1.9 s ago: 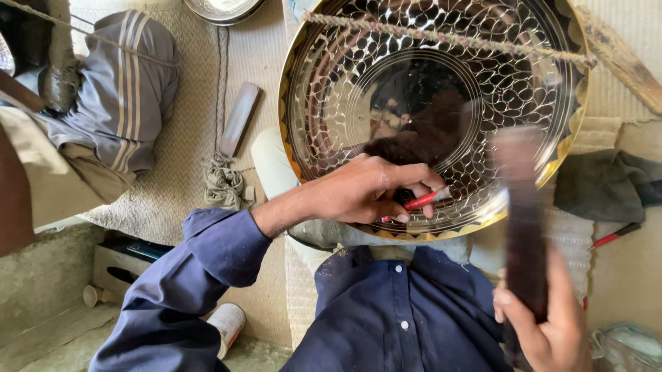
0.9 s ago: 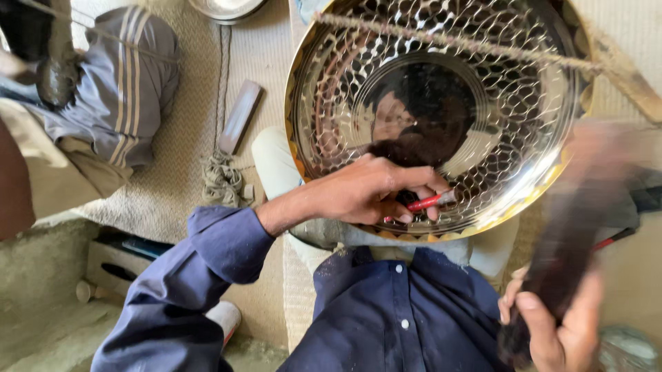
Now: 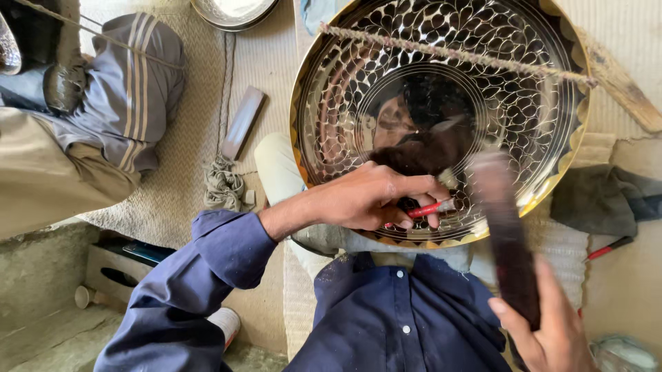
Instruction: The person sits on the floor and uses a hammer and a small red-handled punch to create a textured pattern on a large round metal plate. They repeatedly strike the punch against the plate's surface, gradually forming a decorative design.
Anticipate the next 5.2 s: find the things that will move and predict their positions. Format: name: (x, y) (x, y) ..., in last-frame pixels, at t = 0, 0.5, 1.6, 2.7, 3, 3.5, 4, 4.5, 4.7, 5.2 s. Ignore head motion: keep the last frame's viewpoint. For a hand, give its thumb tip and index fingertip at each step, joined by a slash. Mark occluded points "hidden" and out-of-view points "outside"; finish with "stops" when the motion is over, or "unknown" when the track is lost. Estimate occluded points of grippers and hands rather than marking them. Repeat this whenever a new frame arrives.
dark wooden mallet stick: (510, 251) (569, 250) (546, 254) (553, 227) (493, 227) (499, 234) (502, 238) (621, 275) (512, 233) (522, 230)
small red-handled punch: (425, 210) (426, 209) (426, 183) (428, 200) (427, 204) (426, 211) (427, 206) (433, 199) stops
left hand: (409, 225)/(451, 197) (405, 221)/(453, 199) (419, 206)/(448, 177) (411, 220)/(447, 186) (410, 220)/(446, 187) (407, 223)/(450, 192) (416, 221)/(450, 189) (425, 223)/(452, 178) (421, 222)/(451, 179) (420, 221)/(452, 184)
right hand: (500, 304)/(538, 257) (504, 299)/(550, 258) (499, 300)/(538, 269) (504, 281)/(536, 233) (509, 276)/(545, 217) (509, 275)/(529, 227) (502, 288)/(536, 227) (577, 281)/(585, 258) (533, 286)/(569, 229) (522, 282)/(558, 216)

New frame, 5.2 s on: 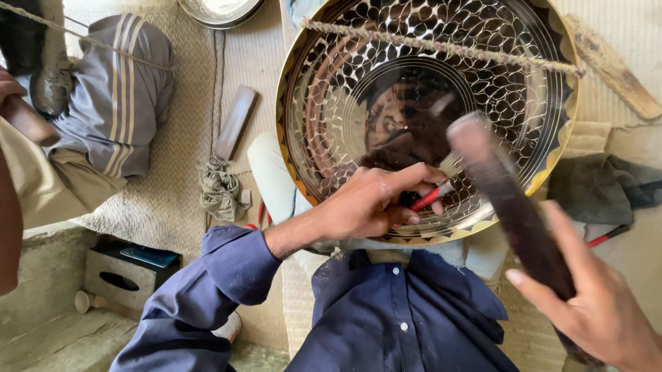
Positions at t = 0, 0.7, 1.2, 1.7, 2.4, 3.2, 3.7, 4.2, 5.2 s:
dark wooden mallet stick: (517, 222) (597, 248) (584, 201) (529, 179) (502, 173) (497, 175) (516, 161) (494, 183) (494, 188)
small red-handled punch: (427, 198) (395, 174) (410, 178) (411, 183) (412, 182) (416, 182) stops
left hand: (413, 218)/(444, 180) (405, 189)/(402, 146) (411, 195)/(413, 156) (412, 194)/(413, 158) (412, 193)/(413, 165) (415, 192)/(415, 164) (419, 194)/(424, 162) stops
right hand: (518, 275)/(553, 207) (507, 250)/(533, 234) (529, 240)/(580, 214) (542, 233)/(609, 185) (563, 223)/(533, 164) (564, 224)/(529, 159) (553, 225)/(547, 160) (544, 232)/(540, 167) (558, 229)/(539, 162)

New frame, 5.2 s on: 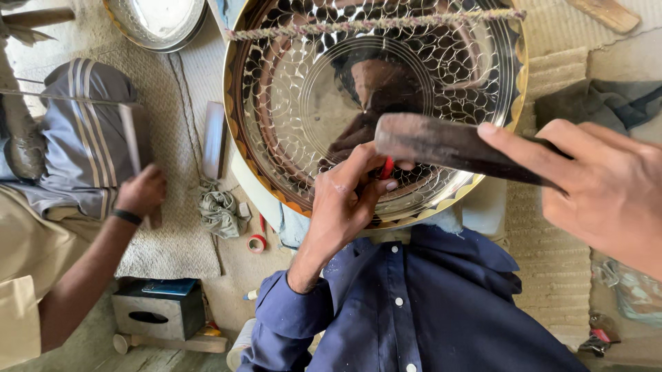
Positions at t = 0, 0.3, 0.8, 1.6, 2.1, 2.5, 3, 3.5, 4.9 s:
dark wooden mallet stick: (471, 151) (469, 146) (472, 142) (604, 81) (585, 79) (644, 117) (526, 127) (580, 114) (613, 127)
small red-handled punch: (388, 168) (386, 168) (386, 165) (373, 162) (378, 162) (383, 164) (384, 164) (382, 163) (377, 168)
left hand: (390, 181)/(390, 144) (388, 180)/(389, 143) (388, 179)/(384, 144) (370, 174)/(365, 142) (374, 176)/(369, 144) (382, 177)/(380, 141) (378, 179)/(380, 144) (380, 176)/(380, 141) (376, 182)/(377, 141)
right hand: (547, 177)/(507, 113) (544, 166)/(501, 102) (550, 167)/(506, 103) (594, 163)/(581, 118) (590, 158)/(595, 145) (607, 154)/(621, 158) (558, 175)/(566, 143) (552, 179)/(558, 157) (573, 170)/(588, 141)

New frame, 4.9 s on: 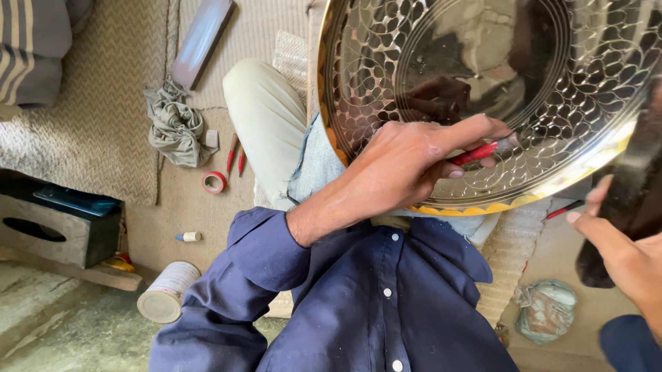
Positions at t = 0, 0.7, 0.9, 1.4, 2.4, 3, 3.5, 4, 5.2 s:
dark wooden mallet stick: (633, 191) (635, 168) (594, 167) (611, 153) (604, 146) (573, 154) (571, 155) (570, 157) (624, 249)
left hand: (454, 169)/(507, 124) (451, 166)/(511, 125) (449, 162)/(497, 119) (443, 159)/(491, 114) (444, 159)/(485, 122) (450, 158)/(504, 117) (447, 158)/(502, 118) (436, 163)/(500, 121) (456, 158)/(495, 125)
right hand: (581, 215)/(605, 195) (592, 223)/(605, 191) (584, 219)/(616, 188) (589, 208)/(608, 194) (578, 204)/(592, 205) (576, 208)/(592, 188) (583, 202)/(606, 193) (575, 203)/(594, 213) (581, 224)/(599, 224)

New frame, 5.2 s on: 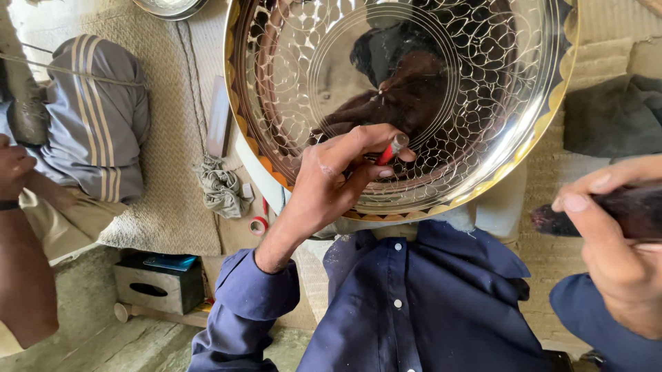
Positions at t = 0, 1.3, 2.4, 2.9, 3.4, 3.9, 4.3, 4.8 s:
dark wooden mallet stick: (621, 212) (506, 126) (612, 152) (478, 142) (477, 133) (487, 120) (603, 104) (599, 118)
right hand: (560, 194)/(582, 190) (562, 176)/(549, 119) (551, 175)/(558, 175) (553, 171)/(538, 116) (552, 164)/(546, 141) (553, 167)/(551, 142) (552, 163)/(555, 141) (544, 164)/(549, 149)

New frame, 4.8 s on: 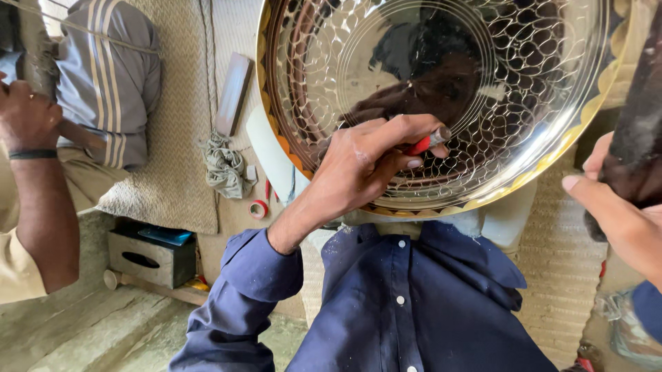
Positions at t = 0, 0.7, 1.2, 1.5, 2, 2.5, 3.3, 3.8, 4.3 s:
dark wooden mallet stick: (636, 139) (589, 143) (595, 231) (637, 253) (531, 247) (532, 252) (530, 251) outside outside
small red-handled punch: (424, 144) (396, 154) (423, 296) (482, 347) (352, 276) (241, 216) (417, 156) (432, 167) (433, 162)
left hand: (410, 160)/(430, 123) (405, 173)/(423, 154) (416, 335)/(428, 341) outside/(471, 357) (321, 256)/(315, 259) (270, 213)/(233, 200) (417, 183)/(424, 123) (427, 190)/(442, 137) (430, 190)/(441, 131)
right hand: (569, 180)/(577, 166) (559, 191)/(616, 144) (535, 207)/(625, 196) (582, 216)/outside (548, 247)/(541, 219) (398, 306)/(382, 226) (561, 252)/(551, 214) (625, 243)/(634, 207) (611, 234)/(623, 145)

